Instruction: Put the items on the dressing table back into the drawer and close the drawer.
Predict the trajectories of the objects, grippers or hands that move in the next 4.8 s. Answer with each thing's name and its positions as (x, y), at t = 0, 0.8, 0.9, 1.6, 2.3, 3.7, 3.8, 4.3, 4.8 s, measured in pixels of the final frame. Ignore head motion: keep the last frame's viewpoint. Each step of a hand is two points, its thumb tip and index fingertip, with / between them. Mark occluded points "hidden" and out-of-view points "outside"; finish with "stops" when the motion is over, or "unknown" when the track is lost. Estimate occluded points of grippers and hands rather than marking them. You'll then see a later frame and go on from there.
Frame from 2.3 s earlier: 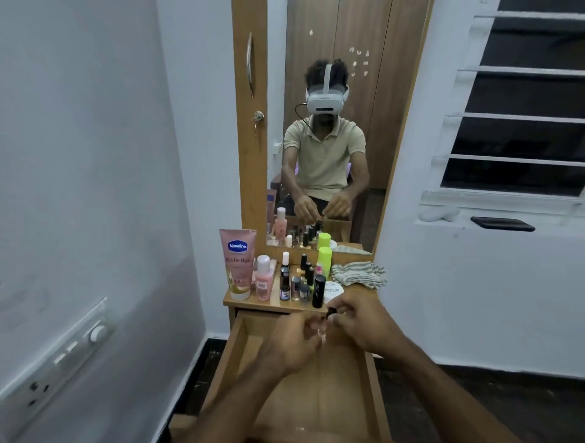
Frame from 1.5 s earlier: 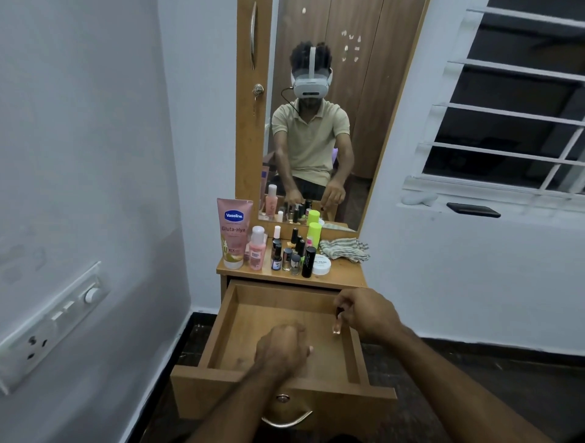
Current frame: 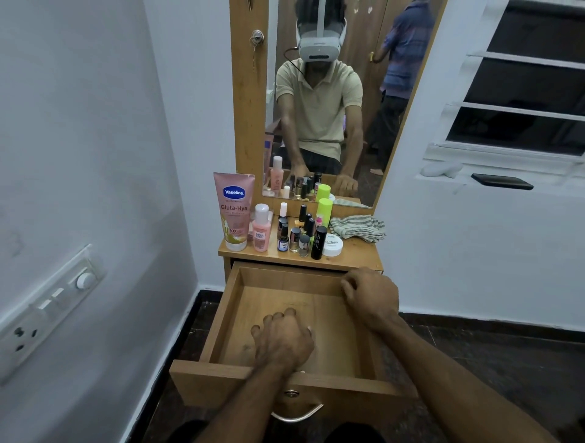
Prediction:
black cylindrical tube: (318, 243) (322, 268) (319, 282) (313, 299) (337, 292) (336, 298) stops
clear vial with silver collar: (303, 245) (303, 245) (303, 245) (303, 245) (303, 245) (306, 275) (305, 289) (308, 299) (308, 303)
left hand: (310, 323)/(295, 312) (312, 317)/(301, 299) (316, 316)/(303, 297) (305, 315)/(305, 301) (305, 319)/(295, 299) (310, 315)/(299, 299) (312, 313)/(302, 300) (310, 309)/(304, 302) (306, 314)/(306, 310)
right hand: (346, 278)/(345, 281) (325, 259)/(324, 246) (319, 273)/(317, 260) (316, 290)/(316, 280) (336, 285)/(336, 279) (304, 267)/(304, 253) (308, 283)/(303, 271) (315, 290)/(306, 281) (310, 294)/(309, 291)

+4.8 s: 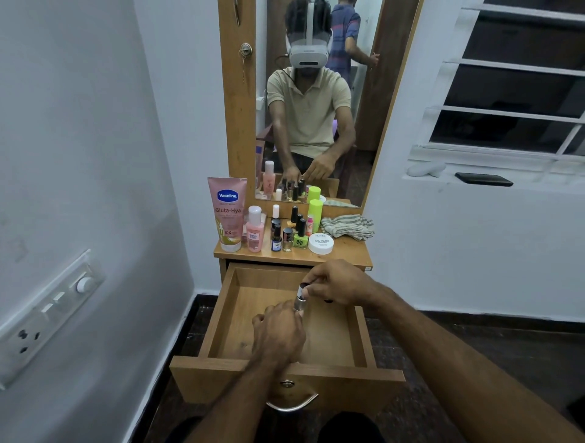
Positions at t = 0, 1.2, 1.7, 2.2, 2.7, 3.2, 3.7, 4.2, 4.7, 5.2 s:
clear vial with silver collar: (301, 299) (341, 303) stops
amber vial with silver collar: (287, 239) (287, 239) (287, 239) (287, 239) (287, 239) (285, 239) (292, 250) (295, 299) (321, 301) (343, 308)
left hand: (299, 309)/(300, 306) (301, 313)/(292, 298) (302, 313)/(292, 299) (303, 314)/(292, 297) (304, 313)/(295, 298) (302, 313)/(295, 299) (302, 313)/(294, 297) (301, 306)/(297, 311) (310, 314)/(298, 305) (307, 317)/(298, 309)
right hand: (303, 290)/(301, 287) (342, 299)/(339, 294) (343, 302)/(342, 295) (305, 257)/(302, 241) (289, 248)/(287, 230) (295, 246)/(285, 225) (287, 246)/(290, 239) (297, 287)/(295, 287) (321, 291)/(321, 289) (348, 306)/(344, 302)

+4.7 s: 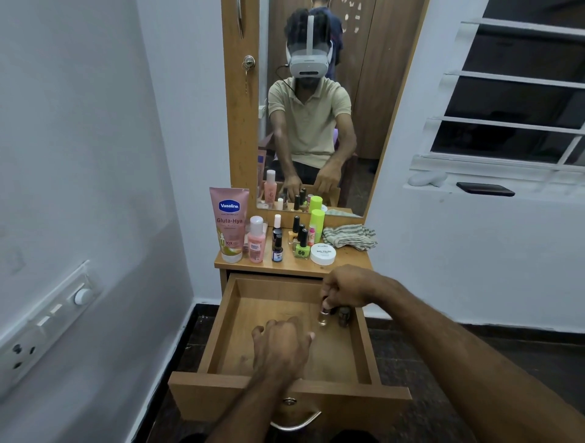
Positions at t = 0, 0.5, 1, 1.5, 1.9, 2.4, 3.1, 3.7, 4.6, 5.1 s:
amber vial with silver collar: (324, 314) (346, 321) stops
brown glass vial with black cap: hidden hidden hidden hidden hidden hidden (284, 230) (286, 218) (313, 320) (315, 319)
left hand: (313, 327)/(300, 318) (309, 330)/(300, 322) (308, 330)/(299, 317) (308, 331)/(298, 317) (307, 331)/(297, 317) (309, 331)/(297, 318) (301, 323)/(294, 316) (300, 319)/(295, 311) (316, 323)/(310, 321) (315, 328)/(309, 315)
right hand: (324, 304)/(323, 301) (351, 319)/(347, 315) (347, 322)/(343, 318) (346, 325)/(345, 317) (345, 322)/(344, 314) (344, 322)/(344, 313) (283, 227)/(266, 221) (288, 210)/(280, 202) (302, 303)/(328, 303) (318, 316)/(317, 307)

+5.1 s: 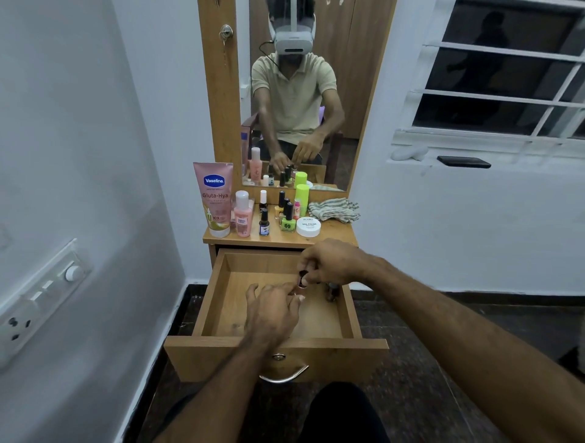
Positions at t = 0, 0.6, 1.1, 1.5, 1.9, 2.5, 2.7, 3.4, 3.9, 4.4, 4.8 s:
brown glass vial with black cap: (301, 283) (334, 301) stops
green nail polish bottle: (288, 222) (288, 222) (288, 222) (288, 222) (288, 222) (287, 237) (294, 271) (304, 287) (315, 282) stops
left hand: (301, 292)/(296, 282) (299, 293)/(289, 278) (298, 293)/(288, 278) (296, 292)/(287, 278) (292, 289)/(285, 277) (291, 288)/(284, 277) (292, 287)/(280, 272) (290, 292)/(283, 276) stops
right hand: (303, 280)/(303, 273) (334, 300)/(335, 296) (330, 297)/(329, 288) (324, 282)/(324, 279) (291, 224)/(288, 193) (291, 220)/(286, 212) (295, 253)/(292, 250) (306, 272)/(306, 272) (318, 269)/(318, 270) (305, 244)/(301, 237) (292, 214)/(284, 195)

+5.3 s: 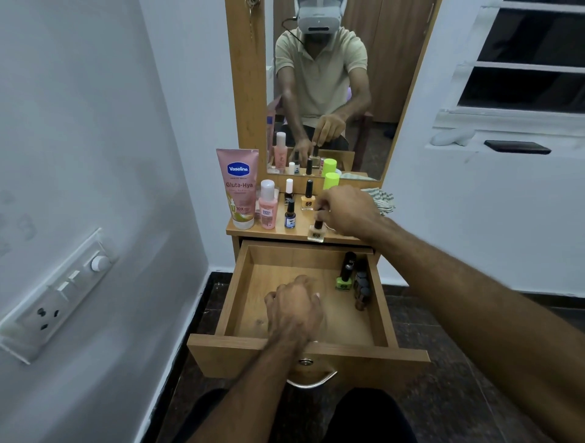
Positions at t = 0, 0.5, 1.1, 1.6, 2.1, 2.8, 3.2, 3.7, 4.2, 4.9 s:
beige nail polish bottle: (316, 232) (321, 285) (345, 291) stops
yellow-orange nail polish bottle: (308, 200) (308, 200) (308, 200) (308, 200) (308, 200) (308, 200) (308, 203) (327, 239) (327, 288) (345, 297)
left hand: (317, 289)/(309, 273) (321, 287)/(315, 280) (317, 292)/(305, 273) (313, 291)/(305, 272) (313, 291)/(306, 272) (313, 290)/(308, 273) (315, 289)/(308, 274) (318, 291)/(310, 276) (328, 291)/(321, 284) (322, 295)/(313, 275)
right hand: (317, 212)/(316, 210) (317, 264)/(320, 262) (346, 268)/(346, 270) (347, 269)/(348, 270) (350, 270)/(350, 270) (316, 194)/(307, 177) (313, 192)/(308, 190) (334, 214)/(326, 212) (333, 266)/(323, 264) (347, 285)/(348, 283)

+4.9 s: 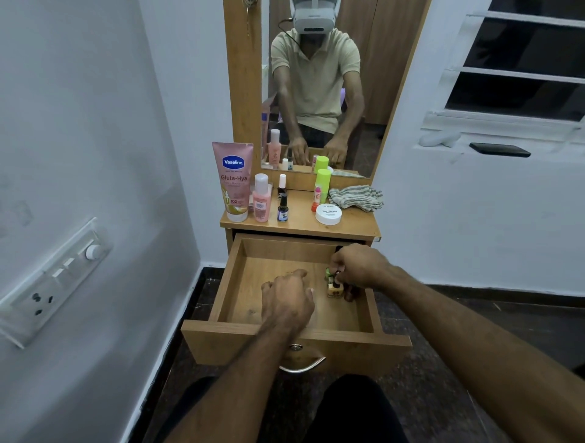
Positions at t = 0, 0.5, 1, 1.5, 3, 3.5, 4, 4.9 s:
pink and orange lip balm: (316, 199) (316, 199) (316, 199) (316, 199) (316, 199) (313, 198) (307, 255) (309, 266)
left hand: (313, 285)/(304, 266) (314, 285)/(304, 266) (314, 283)/(304, 267) (314, 283)/(304, 268) (312, 282)/(303, 267) (312, 282)/(303, 267) (310, 273)/(302, 264) (312, 274)/(302, 275)
right hand: (337, 277)/(337, 274) (337, 278)/(339, 271) (339, 261)/(340, 265) (336, 260)/(338, 266) (323, 207)/(320, 182) (316, 191)/(315, 185) (308, 243)/(311, 242) (316, 259)/(307, 250)

